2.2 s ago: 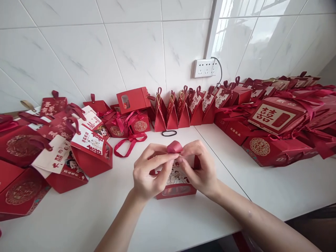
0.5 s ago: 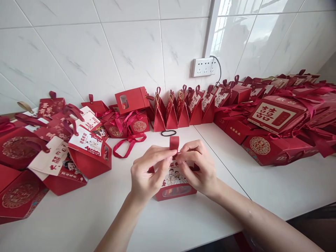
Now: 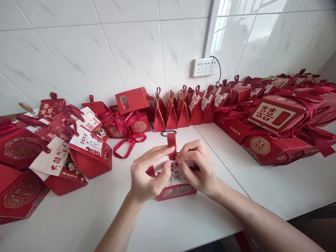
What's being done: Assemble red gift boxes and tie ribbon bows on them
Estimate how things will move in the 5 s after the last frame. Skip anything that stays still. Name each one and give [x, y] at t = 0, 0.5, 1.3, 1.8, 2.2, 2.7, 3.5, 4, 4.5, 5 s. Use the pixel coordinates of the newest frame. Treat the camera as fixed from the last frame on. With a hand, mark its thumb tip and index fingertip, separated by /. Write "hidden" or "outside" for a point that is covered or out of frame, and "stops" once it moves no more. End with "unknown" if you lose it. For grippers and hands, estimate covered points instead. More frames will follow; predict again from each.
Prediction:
right hand: [181, 158]/[177, 163] [182, 159]/[177, 162] [182, 158]/[177, 163] [182, 158]/[178, 163] [182, 158]/[178, 162] [182, 159]/[178, 163] [182, 158]/[178, 163] [180, 158]/[180, 160] [180, 156]/[177, 155] [179, 155]/[177, 155]

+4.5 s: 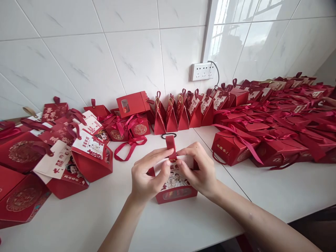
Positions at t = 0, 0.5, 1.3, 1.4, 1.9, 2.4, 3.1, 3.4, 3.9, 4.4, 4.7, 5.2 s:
red gift box with white cartoon flap and window: [175, 183] [176, 183] [178, 183] [177, 181] [177, 182] [178, 183] [172, 175] [166, 173] [18, 227] outside stops
red hexagonal box with gold emblem, ribbon bow and red cord handles: [234, 146] [234, 146] [234, 146] [234, 146] [234, 146] [234, 146] [234, 146] [234, 146] [234, 146] [234, 146] [231, 148] [184, 139]
left hand: [168, 161]/[175, 150] [168, 160]/[175, 150] [168, 162]/[174, 150] [167, 161]/[174, 150] [168, 161]/[173, 150] [168, 161]/[174, 151] [166, 161]/[153, 138] [159, 179]/[157, 166] [36, 237]/outside [151, 209]/[134, 200] [190, 172]/[205, 168] [159, 151]/[153, 139]
right hand: [180, 158]/[177, 158] [179, 157]/[177, 158] [178, 160]/[177, 158] [178, 159]/[177, 158] [179, 156]/[179, 159] [179, 160]/[178, 159] [183, 161]/[183, 144] [198, 150]/[195, 133] [182, 152]/[179, 154] [192, 137]/[187, 133] [212, 135]/[224, 129] [183, 146]/[183, 123]

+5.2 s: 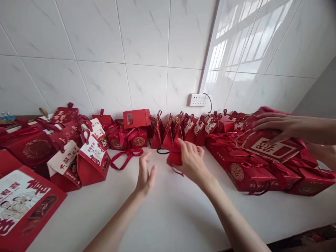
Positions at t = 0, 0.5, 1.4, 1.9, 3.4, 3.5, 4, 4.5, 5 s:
red hexagonal box with gold emblem, ribbon bow and red cord handles: [177, 155] [164, 164] [165, 164] [164, 163] [165, 161] stops
left hand: [155, 164]/[151, 152] [157, 161]/[155, 153] [163, 161]/[153, 148] [163, 163]/[151, 149] [156, 160]/[154, 166] [155, 160]/[154, 166] [155, 157]/[154, 164] [155, 159]/[154, 162] [154, 159]/[154, 159]
right hand: [176, 162]/[178, 142] [167, 177]/[172, 147] [167, 178]/[169, 150] [174, 158]/[176, 162] [176, 158]/[180, 162] [176, 158]/[180, 162] [176, 159]/[179, 162] [175, 159]/[176, 157] [168, 173]/[173, 144]

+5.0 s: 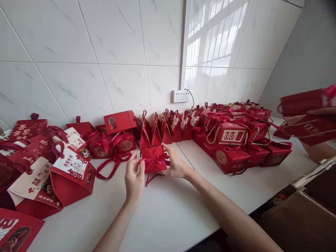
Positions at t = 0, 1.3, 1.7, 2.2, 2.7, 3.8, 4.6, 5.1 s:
red hexagonal box with gold emblem, ribbon bow and red cord handles: [153, 160] [158, 166] [155, 163] [104, 163] stops
red box with double-happiness label, ribbon bow and gold rope handles: [231, 134] [231, 134] [231, 134] [231, 134] [231, 134] [153, 161] [149, 165] [150, 164]
right hand: [159, 172]/[160, 143] [162, 167]/[161, 145] [161, 160]/[163, 144] [160, 161]/[163, 146] [166, 155]/[165, 143] [154, 173]/[161, 149] [162, 161]/[165, 166] unknown

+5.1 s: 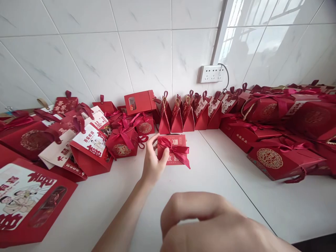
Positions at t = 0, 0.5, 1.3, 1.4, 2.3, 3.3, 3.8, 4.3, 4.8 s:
red box with double-happiness label, ribbon bow and gold rope handles: [172, 150] [170, 149] [177, 146] [178, 146] [180, 145] [176, 145] [175, 144] [176, 144] [183, 136]
left hand: [167, 148]/[159, 135] [166, 149]/[158, 136] [168, 145]/[165, 151] [168, 145]/[165, 151] [166, 145]/[165, 151] [173, 154]/[172, 160] [176, 159]/[180, 165] [159, 147]/[156, 145] [168, 148]/[167, 147]

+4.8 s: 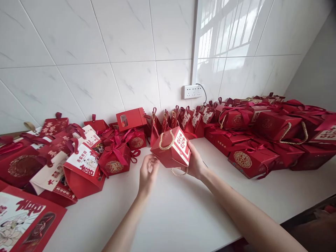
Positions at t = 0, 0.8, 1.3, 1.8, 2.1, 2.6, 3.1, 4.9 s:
red box with double-happiness label, ribbon bow and gold rope handles: [171, 148] [173, 149] [171, 153] [174, 158] [143, 147] [102, 151] [106, 147] [102, 150]
left hand: [159, 160]/[158, 159] [167, 165]/[154, 149] [166, 169]/[154, 150] [167, 174]/[153, 149] [148, 155]/[127, 151] [118, 152]/[85, 161] [123, 155]/[89, 156] [137, 162]/[123, 151]
right hand: [186, 142]/[176, 147] [183, 143]/[172, 151] [178, 148]/[165, 159] [179, 163]/[183, 140] [175, 155]/[181, 140] [172, 165]/[171, 160] [172, 167]/[170, 165] [173, 168]/[171, 167]

